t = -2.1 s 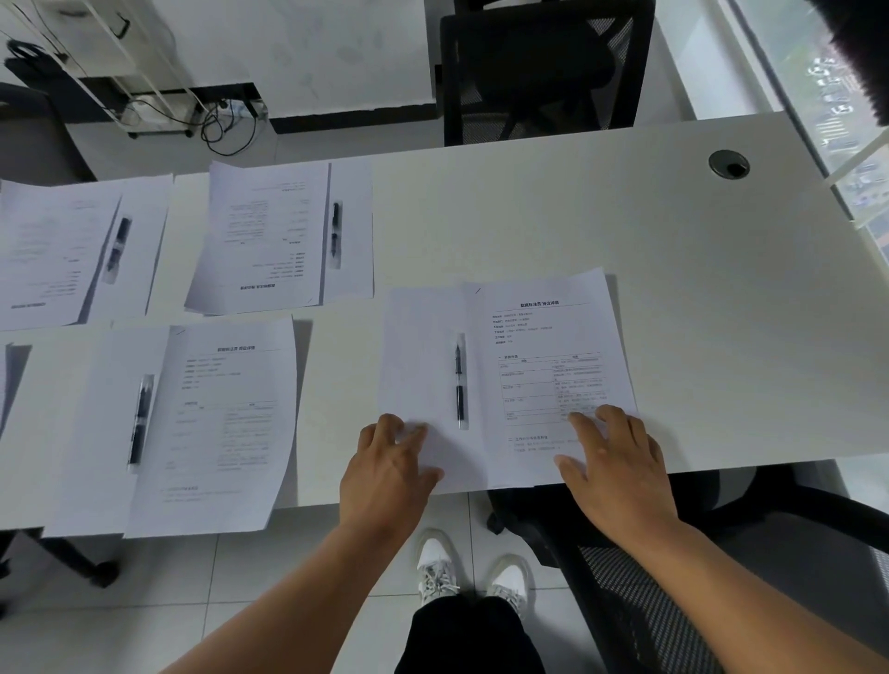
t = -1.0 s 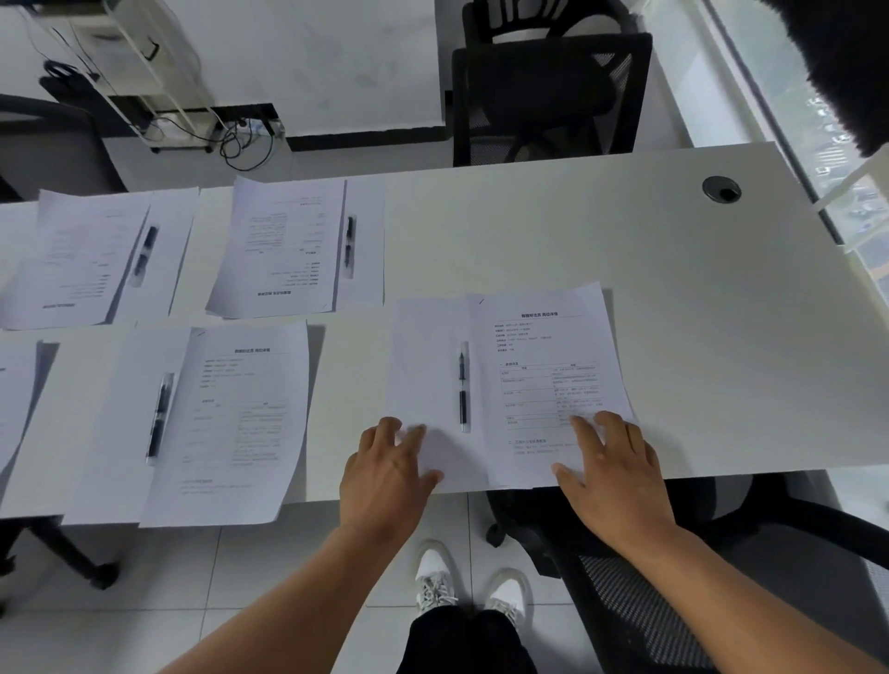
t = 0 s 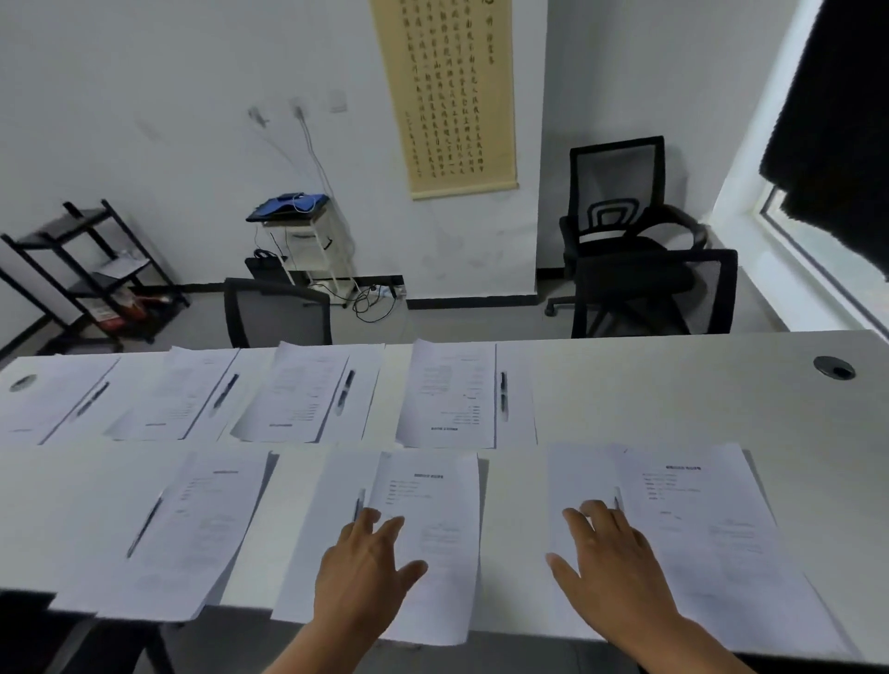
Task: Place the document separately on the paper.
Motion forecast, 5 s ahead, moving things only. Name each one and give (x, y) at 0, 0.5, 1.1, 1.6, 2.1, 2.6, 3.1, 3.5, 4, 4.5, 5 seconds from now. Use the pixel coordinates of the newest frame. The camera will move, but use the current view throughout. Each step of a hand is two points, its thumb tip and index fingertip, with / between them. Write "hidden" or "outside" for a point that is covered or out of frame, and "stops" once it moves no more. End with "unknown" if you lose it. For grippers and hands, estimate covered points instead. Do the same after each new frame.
printed document: (431, 535) (431, 535) (431, 535) (431, 535) (427, 534) (445, 530) (452, 535) (456, 537) (458, 539) (463, 533) (463, 533)
blank paper sheet: (331, 521) (331, 521) (331, 521) (331, 521) (333, 521) (352, 520) (355, 527) stops
left hand: (429, 548)/(401, 497) (336, 558)/(332, 505) (313, 613)/(316, 566) (303, 631)/(304, 590) (314, 612)/(323, 567) (337, 608)/(343, 564) (333, 618)/(339, 569) (330, 619)/(336, 572) (331, 610)/(338, 567) (306, 600)/(307, 569) (177, 634)/(183, 602)
right hand: (549, 554)/(566, 517) (416, 565)/(444, 522) (405, 662)/(434, 615) (402, 639)/(424, 596) (406, 608)/(428, 574) (431, 602)/(449, 569) (439, 610)/(456, 575) (438, 609)/(456, 574) (440, 617)/(456, 578) (419, 617)/(439, 597) (289, 625)/(311, 588)

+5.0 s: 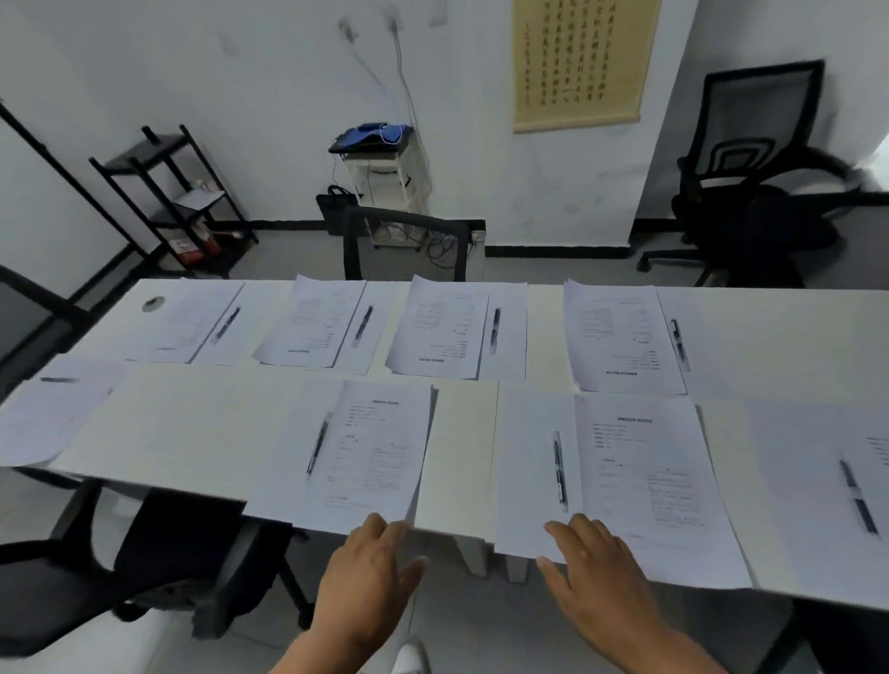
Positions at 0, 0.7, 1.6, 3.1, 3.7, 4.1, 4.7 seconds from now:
printed document: (371, 453) (371, 453) (371, 453) (380, 448) (387, 448) (385, 445) (357, 432)
blank paper sheet: (294, 447) (294, 447) (294, 447) (314, 428) (318, 429) (319, 428) (309, 422)
left hand: (427, 553)/(410, 523) (283, 487)/(289, 454) (272, 473)/(281, 444) (298, 484)/(307, 443) (299, 483)/(308, 443) (298, 484)/(309, 447) (287, 476)/(298, 438)
right hand: (540, 555)/(542, 521) (352, 521)/(379, 508) (330, 480)/(360, 463) (381, 499)/(407, 470) (391, 498)/(418, 470) (388, 497)/(418, 471) (377, 480)/(402, 453)

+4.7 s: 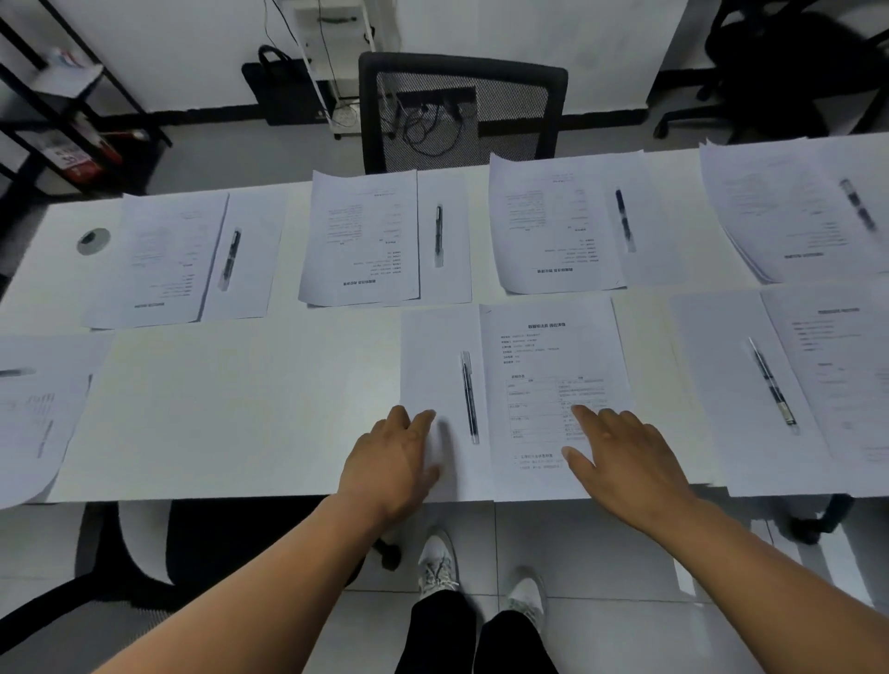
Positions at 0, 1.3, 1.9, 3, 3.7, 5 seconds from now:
left hand: (439, 458)/(428, 404) outside outside outside outside outside
right hand: (570, 444)/(579, 401) outside/(23, 573) outside outside outside outside

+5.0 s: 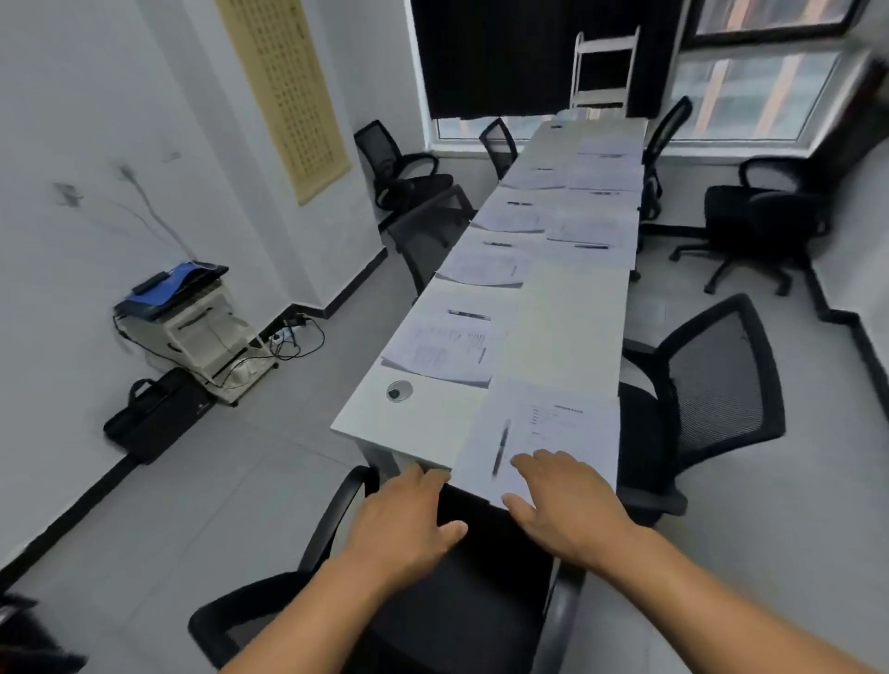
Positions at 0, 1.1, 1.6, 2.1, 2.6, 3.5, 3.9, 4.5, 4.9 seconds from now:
printed document: (569, 434) (553, 451) (556, 453) (550, 454) (547, 454) (561, 451) stops
blank paper sheet: (483, 442) (493, 414) (494, 414) (489, 417) (484, 416) (496, 415) stops
left hand: (467, 514)/(450, 463) (489, 463)/(502, 420) (493, 466)/(510, 421) (485, 471)/(498, 425) (482, 471)/(496, 427) (493, 460)/(506, 421) stops
right hand: (505, 488)/(512, 457) (544, 468)/(562, 449) (542, 471)/(569, 443) (538, 472)/(564, 444) (533, 473)/(559, 443) (546, 469)/(572, 440) stops

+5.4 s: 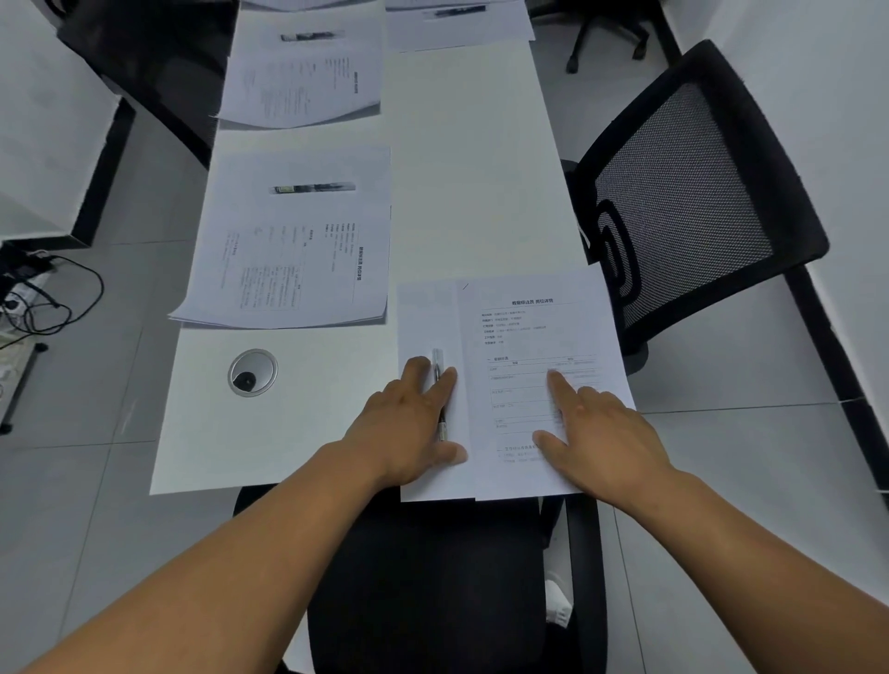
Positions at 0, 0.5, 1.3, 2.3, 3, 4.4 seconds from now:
left hand: (464, 449)/(448, 364) (449, 464)/(432, 365) outside unknown
right hand: (538, 421)/(557, 358) (527, 435)/(553, 358) outside/(332, 640) unknown

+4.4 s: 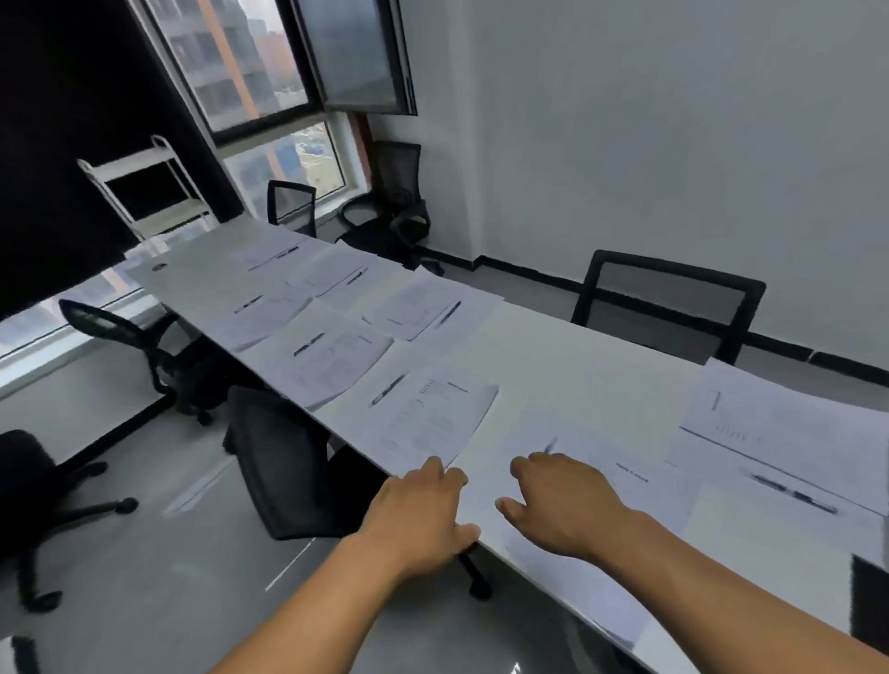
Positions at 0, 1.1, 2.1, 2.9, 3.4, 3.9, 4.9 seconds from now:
printed document: (625, 535) (625, 535) (609, 528) (612, 538) (612, 534) stops
blank paper sheet: (535, 445) (535, 445) (523, 463) (527, 472) (526, 469) stops
black pen in clear wrapper: (550, 446) (550, 446) (550, 446) (550, 446) (550, 446) (539, 461) (531, 460)
left hand: (476, 520)/(461, 470) (498, 517)/(528, 475) (501, 529)/(531, 483) (500, 536)/(532, 491) (502, 532)/(533, 487) (501, 535)/(531, 474) (507, 535)/(537, 479)
right hand: (498, 494)/(518, 480) (566, 553)/(590, 550) (575, 570)/(618, 544) (583, 583)/(624, 555) (584, 580)/(625, 550) stops

